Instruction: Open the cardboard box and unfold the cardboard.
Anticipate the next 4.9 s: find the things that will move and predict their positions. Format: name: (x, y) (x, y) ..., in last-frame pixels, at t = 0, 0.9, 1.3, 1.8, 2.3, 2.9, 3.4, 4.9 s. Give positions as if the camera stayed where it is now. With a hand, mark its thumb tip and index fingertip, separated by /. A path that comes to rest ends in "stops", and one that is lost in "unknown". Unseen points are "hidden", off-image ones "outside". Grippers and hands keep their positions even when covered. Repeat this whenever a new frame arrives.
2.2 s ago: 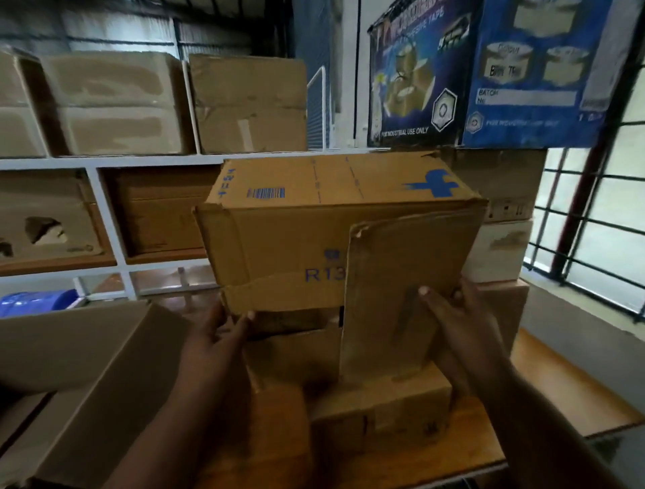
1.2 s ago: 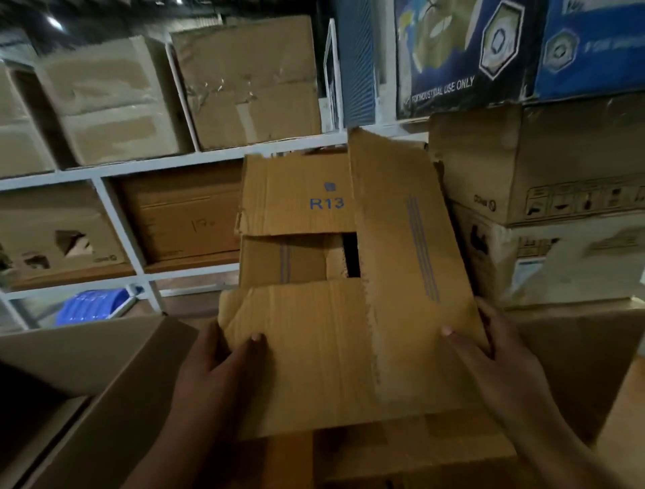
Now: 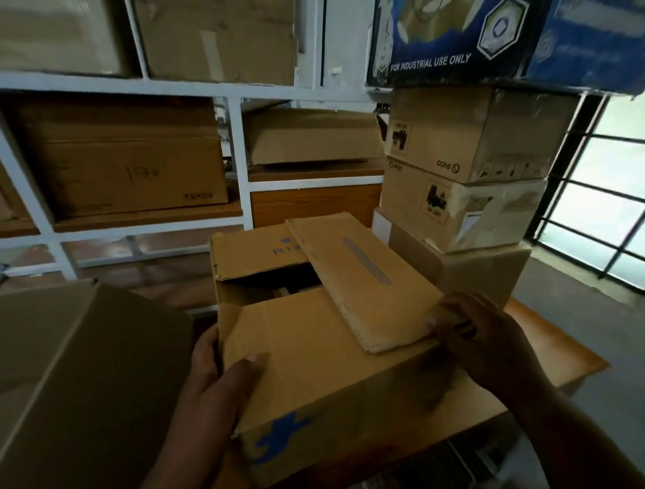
Flipkart cardboard box marked R13: (328, 343) (359, 351) (338, 377) (324, 386) (319, 364) (318, 371) (370, 371) (339, 371)
left hand: (253, 346)/(227, 319) (257, 364)/(263, 366) outside/(357, 435) (410, 416)/(376, 428) (409, 433)/(373, 431) (396, 435)/(371, 382) (461, 407)/(464, 311) (223, 452)/(192, 406)
right hand: (430, 322)/(435, 303) (386, 335)/(369, 307) (362, 333)/(345, 322) (358, 342)/(336, 335) (306, 268)/(296, 228) (320, 277)/(322, 247) (510, 334)/(490, 319) (345, 437)/(336, 425)

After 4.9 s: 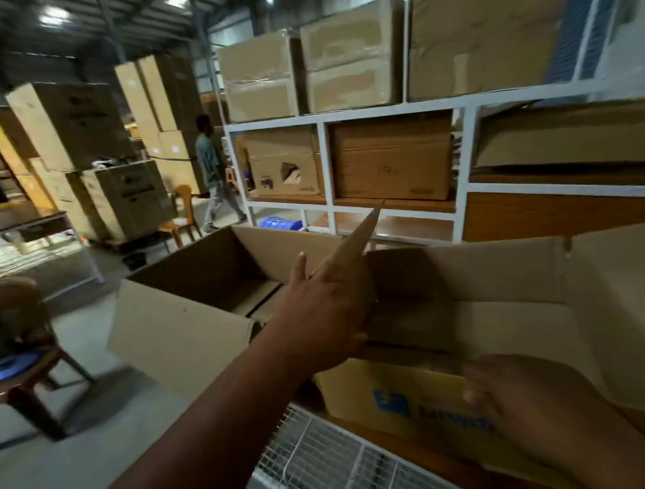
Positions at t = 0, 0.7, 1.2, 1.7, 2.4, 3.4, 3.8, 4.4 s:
Flipkart cardboard box marked R13: (469, 338) (469, 340) (489, 338) (398, 317) (482, 410) (470, 363) (467, 345) (336, 238)
left hand: (368, 333)/(362, 305) (396, 326)/(365, 316) (393, 278)/(360, 282) (319, 277)/(327, 271) (313, 375)/(321, 353) (327, 316)/(329, 324) (310, 284)/(321, 300) (200, 197)/(211, 203)
right hand: (453, 385)/(452, 379) (476, 397)/(470, 381) (484, 388)/(498, 343) (501, 283)/(531, 277) outside/(547, 428) outside outside (549, 205)/(531, 238)

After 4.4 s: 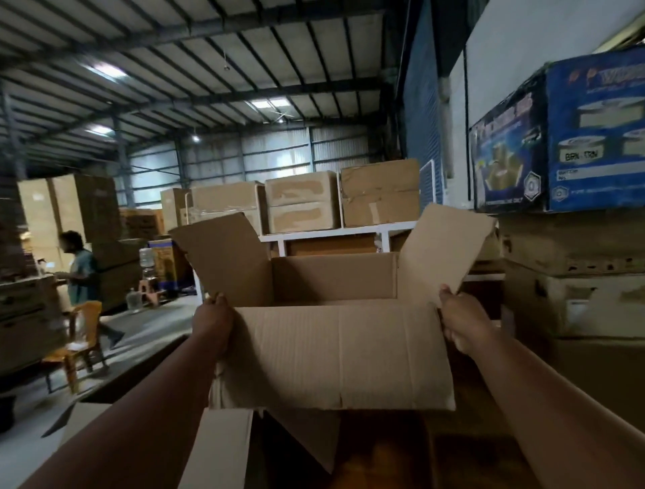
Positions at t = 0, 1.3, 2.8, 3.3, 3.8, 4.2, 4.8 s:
Flipkart cardboard box marked R13: (333, 318) (186, 378) (177, 370) (182, 372) (184, 366) (221, 364) (244, 369)
left hand: (222, 299)/(223, 304) (117, 360)/(123, 369) (94, 348)/(78, 325) (109, 393)/(110, 388) (160, 363)/(174, 354) (209, 340)/(217, 326) (231, 345)/(237, 329)
right hand: (444, 285)/(441, 304) (263, 362)/(265, 374) (244, 332)/(263, 319) (242, 377)/(266, 375) (201, 356)/(219, 341) (265, 316)/(270, 319) (267, 332)/(281, 334)

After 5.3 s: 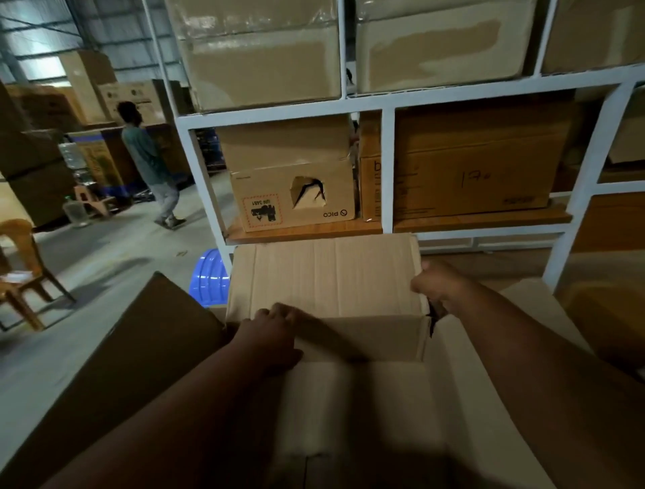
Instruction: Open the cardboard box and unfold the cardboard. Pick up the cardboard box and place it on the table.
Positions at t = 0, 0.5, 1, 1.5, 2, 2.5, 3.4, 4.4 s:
Flipkart cardboard box marked R13: (338, 378) (325, 451) outside outside outside hidden hidden hidden
flat orange-brown cardboard box: (610, 318) (610, 318) (610, 318) (610, 318) (610, 318) (610, 318) (610, 318) outside
left hand: (301, 354)/(299, 311) (271, 480)/(263, 488) outside outside outside unknown
right hand: (416, 288)/(411, 280) (378, 348)/(397, 349) outside unknown

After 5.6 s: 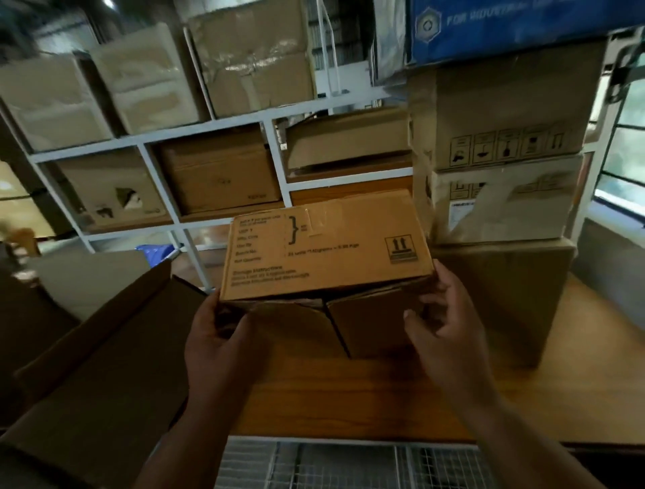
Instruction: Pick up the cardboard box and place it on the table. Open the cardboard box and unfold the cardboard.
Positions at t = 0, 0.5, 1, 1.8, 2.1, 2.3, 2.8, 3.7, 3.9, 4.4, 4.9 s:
flat orange-brown cardboard box: (324, 272) (338, 307) (330, 348) (306, 325) (306, 325) (306, 325) (306, 325) (306, 325) (306, 325) (306, 325) (327, 342)
plain cardboard box with white L-shaped label: (499, 297) (499, 297) (499, 297) (480, 302) (460, 306) (464, 307) (515, 308) (598, 308) (592, 287) stops
pale Pico box with torn label: (499, 202) (499, 202) (499, 202) (491, 206) (461, 210) (459, 214) (510, 214) (600, 202) (603, 178) stops
brown Pico box with handling symbols: (499, 111) (499, 111) (499, 111) (497, 106) (468, 112) (468, 113) (536, 103) outside (604, 91) stops
blue printed tape carton: (504, 30) (504, 30) (504, 30) (494, 37) (371, 63) (388, 57) (443, 51) hidden hidden hidden hidden
left hand: (251, 311)/(230, 283) (281, 318)/(261, 300) (282, 337)/(259, 327) (447, 312)/(428, 294) (457, 320)/(429, 296) (463, 310)/(439, 298) (508, 320)/(490, 302) (618, 337)/(553, 303) (569, 347)/(518, 314) (395, 311)/(384, 297) (284, 341)/(277, 325)
right hand: (407, 312)/(437, 261) (365, 301)/(394, 279) (338, 337)/(362, 319) (514, 313)/(548, 311) (525, 319)/(539, 304) (528, 320)/(542, 302) (584, 320)/(608, 308) outside (598, 349)/(622, 347) (393, 304)/(410, 290) (284, 331)/(314, 316)

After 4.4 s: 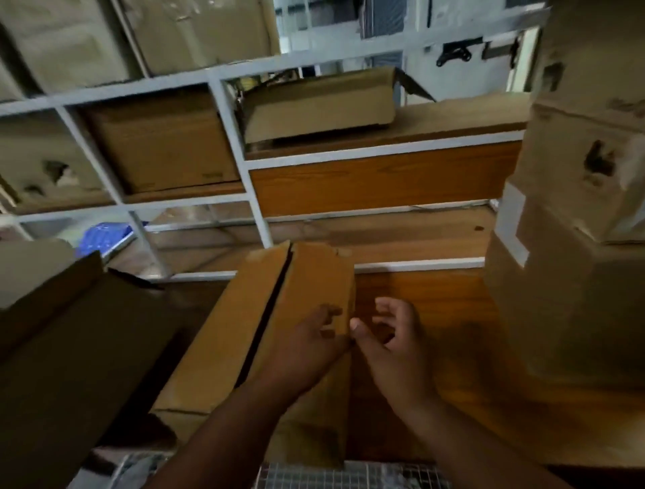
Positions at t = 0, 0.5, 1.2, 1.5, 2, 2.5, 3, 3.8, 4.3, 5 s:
flat orange-brown cardboard box: (267, 343) (292, 343) (347, 339) (342, 345) (337, 337) (340, 353) (340, 347) (338, 363) (342, 389) (317, 370)
left hand: (357, 328)/(347, 308) (230, 355)/(227, 333) (261, 391)/(278, 386) (299, 419)/(313, 408) (313, 366)/(312, 299) (291, 411)/(299, 383) (306, 392)/(305, 398) (312, 315)/(304, 285) (314, 333)/(308, 289) (391, 340)/(412, 348)
right hand: (356, 319)/(377, 300) (228, 346)/(269, 324) (260, 358)/(321, 304) (319, 394)/(327, 318) (356, 372)/(322, 289) (351, 404)/(349, 371) (342, 408)/(343, 399) (328, 311)/(335, 271) (339, 324)/(332, 287) (394, 404)/(428, 356)

